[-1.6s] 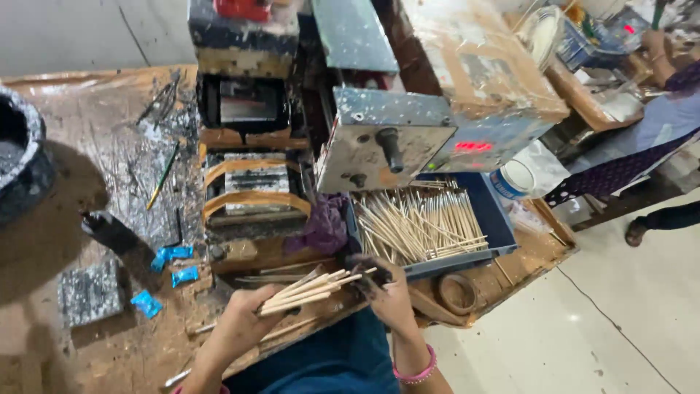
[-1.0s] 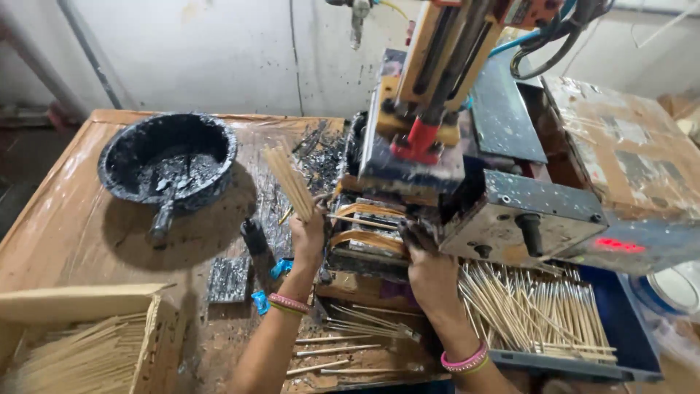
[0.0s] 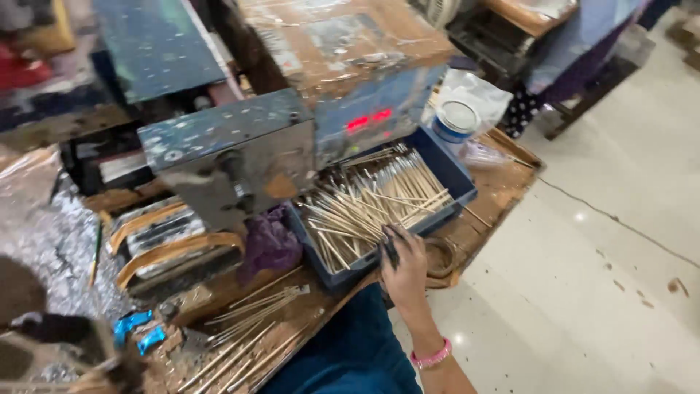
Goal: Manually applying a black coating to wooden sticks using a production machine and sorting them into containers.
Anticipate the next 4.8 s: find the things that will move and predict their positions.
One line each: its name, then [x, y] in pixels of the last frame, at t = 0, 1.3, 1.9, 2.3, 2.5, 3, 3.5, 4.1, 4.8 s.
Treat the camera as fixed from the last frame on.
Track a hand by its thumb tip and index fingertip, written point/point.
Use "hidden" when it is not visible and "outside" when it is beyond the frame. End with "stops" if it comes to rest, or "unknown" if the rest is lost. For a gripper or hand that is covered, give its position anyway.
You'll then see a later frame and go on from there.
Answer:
bundle of wooden sticks: hidden [38, 268] [209, 359] [40, 306] [26, 250] [51, 245] outside outside [6, 281]
wooden stick: hidden hidden hidden [164, 296] [144, 252] [155, 248] hidden hidden hidden
wooden stick: hidden hidden hidden hidden hidden hidden hidden [122, 272] [129, 255]
left hand: [118, 374]/[112, 368] [90, 278]/[114, 289] outside/[191, 390] [92, 323]/[112, 327] [92, 265]/[106, 273] [108, 260]/[121, 265] [118, 389]/[129, 380] [49, 288]/[65, 287] [69, 279]/[85, 276]
right hand: [377, 247]/[379, 233] [216, 244]/[193, 236] [328, 292]/[325, 276] [229, 276]/[197, 275] [210, 253]/[175, 245] [213, 243]/[196, 235] [372, 258]/[372, 242] [203, 259]/[165, 252] [182, 257]/[177, 249]

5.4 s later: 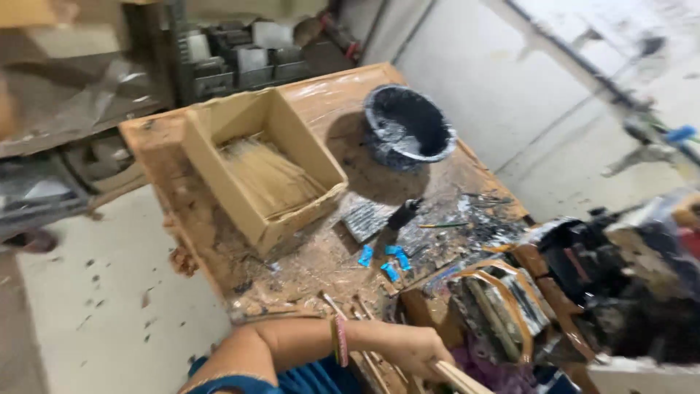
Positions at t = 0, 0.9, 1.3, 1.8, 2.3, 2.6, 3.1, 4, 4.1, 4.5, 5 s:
bundle of wooden sticks: [459, 379] [495, 228] [483, 228] [459, 321] [351, 261] [393, 293] [423, 284] [501, 220] [503, 217] [497, 218] [417, 219]
wooden stick: hidden hidden hidden hidden hidden [461, 362] [440, 331] [515, 280] [517, 280] [520, 285] [521, 311]
left hand: [438, 368]/[440, 367] [487, 254]/[480, 264] [484, 253]/[488, 256] [444, 335]/[453, 338] [354, 276]/[358, 275] [392, 305]/[398, 309] [417, 296]/[411, 306] [492, 244]/[483, 250] [492, 243]/[483, 250] [486, 244]/[479, 255] [416, 250]/[414, 254]
right hand: [446, 316]/[448, 303] [561, 356]/[569, 332] [553, 351]/[557, 341] outside [412, 336]/[418, 322] [451, 361]/[458, 348] [455, 368]/[465, 350] [532, 348]/[542, 322] [532, 348]/[542, 319] [542, 345]/[554, 316] [541, 374]/[552, 362]

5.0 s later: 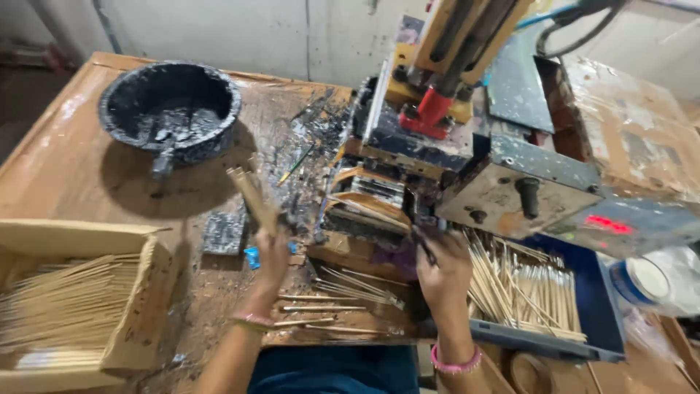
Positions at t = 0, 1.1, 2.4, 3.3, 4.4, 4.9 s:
bundle of wooden sticks: [254, 201] [249, 268] [285, 205] [305, 143] [301, 186] [307, 147]
wooden stick: [377, 212] [445, 293] hidden hidden hidden hidden
wooden stick: hidden hidden [345, 240] [372, 189] hidden hidden
wooden stick: hidden hidden hidden hidden [359, 232] [368, 192]
left hand: [278, 226]/[281, 229] [261, 283]/[266, 265] [292, 230]/[296, 241] [325, 173]/[324, 190] [305, 213]/[303, 227] [326, 177]/[329, 186]
right hand: [423, 246]/[422, 231] [498, 345]/[499, 325] [403, 258]/[393, 244] [417, 217]/[411, 204] [409, 253]/[407, 242] [416, 223]/[409, 205]

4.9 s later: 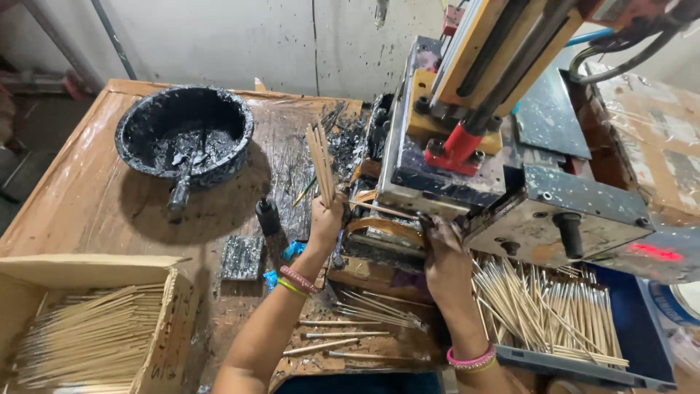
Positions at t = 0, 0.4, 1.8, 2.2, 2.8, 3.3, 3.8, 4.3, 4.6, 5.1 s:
bundle of wooden sticks: [322, 166] [321, 172] [325, 166] [320, 181] [400, 313] [331, 162] [331, 166] [254, 268] [379, 322] [325, 162]
wooden stick: hidden hidden hidden hidden [435, 321] [387, 211] [389, 215] hidden hidden hidden
wooden stick: hidden hidden hidden hidden hidden hidden hidden hidden [404, 312] [382, 213]
left hand: [342, 195]/[345, 204] [339, 201]/[340, 216] [342, 194]/[346, 204] [333, 210]/[339, 217] [374, 316]/[384, 314] [340, 197]/[342, 208] [341, 196]/[345, 210] [268, 294]/[273, 273] [358, 319]/[363, 316] [338, 196]/[342, 201]
right hand: [436, 243]/[428, 224] [433, 242]/[428, 225] [441, 247]/[432, 221] [441, 247]/[436, 236] [461, 327]/[464, 311] [437, 245]/[425, 228] [440, 239]/[434, 226] [515, 336]/[525, 324] [438, 321]/[437, 305] [432, 242]/[419, 224]

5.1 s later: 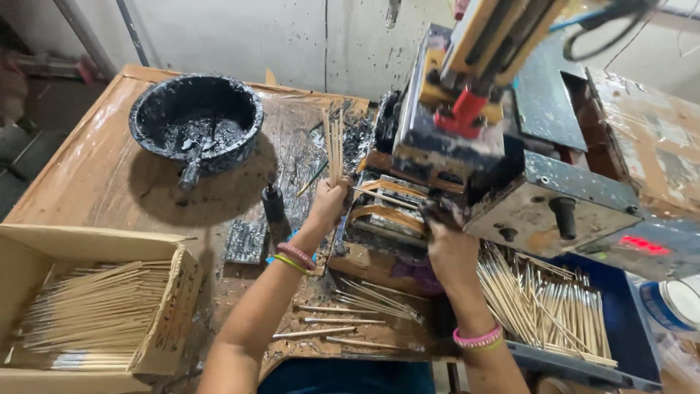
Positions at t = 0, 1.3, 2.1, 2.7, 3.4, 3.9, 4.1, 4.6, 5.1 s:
bundle of wooden sticks: [334, 148] [383, 283] [339, 147] [269, 267] [328, 162] [339, 152] [330, 159] [332, 165] [333, 171]
wooden stick: hidden [415, 297] [380, 193] hidden hidden hidden hidden hidden hidden
wooden stick: hidden hidden hidden hidden [382, 214] [380, 194] [392, 199] hidden hidden
left hand: [344, 181]/[348, 187] [358, 289]/[363, 290] [355, 179]/[351, 190] [274, 280]/[275, 255] [333, 198]/[334, 212] [353, 182]/[350, 196] [346, 189]/[349, 197] [319, 273]/[328, 269] [334, 203]/[335, 212]
right hand: [434, 227]/[422, 209] [462, 315]/[464, 300] [434, 223]/[429, 207] [504, 307]/[510, 297] [431, 249]/[417, 229] [440, 231]/[435, 213] [437, 226]/[434, 215] [480, 321]/[486, 304] [425, 242]/[415, 223]

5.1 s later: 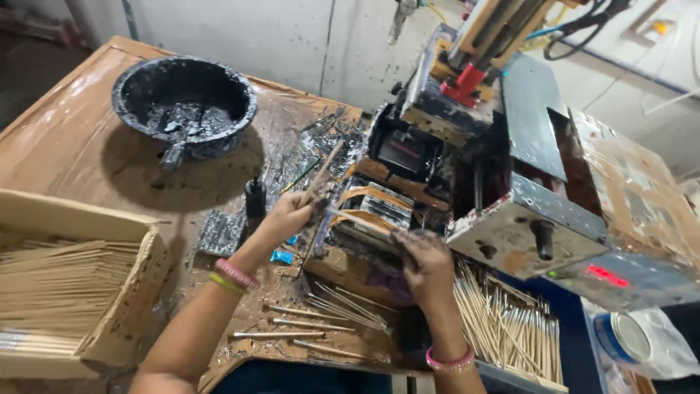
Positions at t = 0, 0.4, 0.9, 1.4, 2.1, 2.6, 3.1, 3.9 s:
bundle of wooden sticks: [322, 175] [325, 152] [306, 174] [373, 292] hidden hidden hidden hidden
wooden stick: [361, 222] [373, 201] hidden hidden hidden hidden hidden hidden
wooden stick: hidden hidden hidden [386, 304] [375, 204] [376, 202] hidden hidden
wooden stick: hidden hidden hidden hidden [333, 149] [328, 158] [335, 260] [374, 198]
left hand: [318, 207]/[319, 217] [335, 183]/[332, 194] [307, 203]/[313, 198] [344, 305]/[353, 300] [342, 181]/[339, 192] [335, 186]/[338, 197] [311, 274]/[318, 282] [340, 179]/[342, 192]
right hand: [405, 256]/[398, 236] [409, 236]/[407, 215] [416, 252]/[417, 237] [431, 330]/[434, 315] [414, 237]/[409, 216] [418, 231]/[415, 225] [459, 345]/[467, 333] [414, 233]/[405, 211]

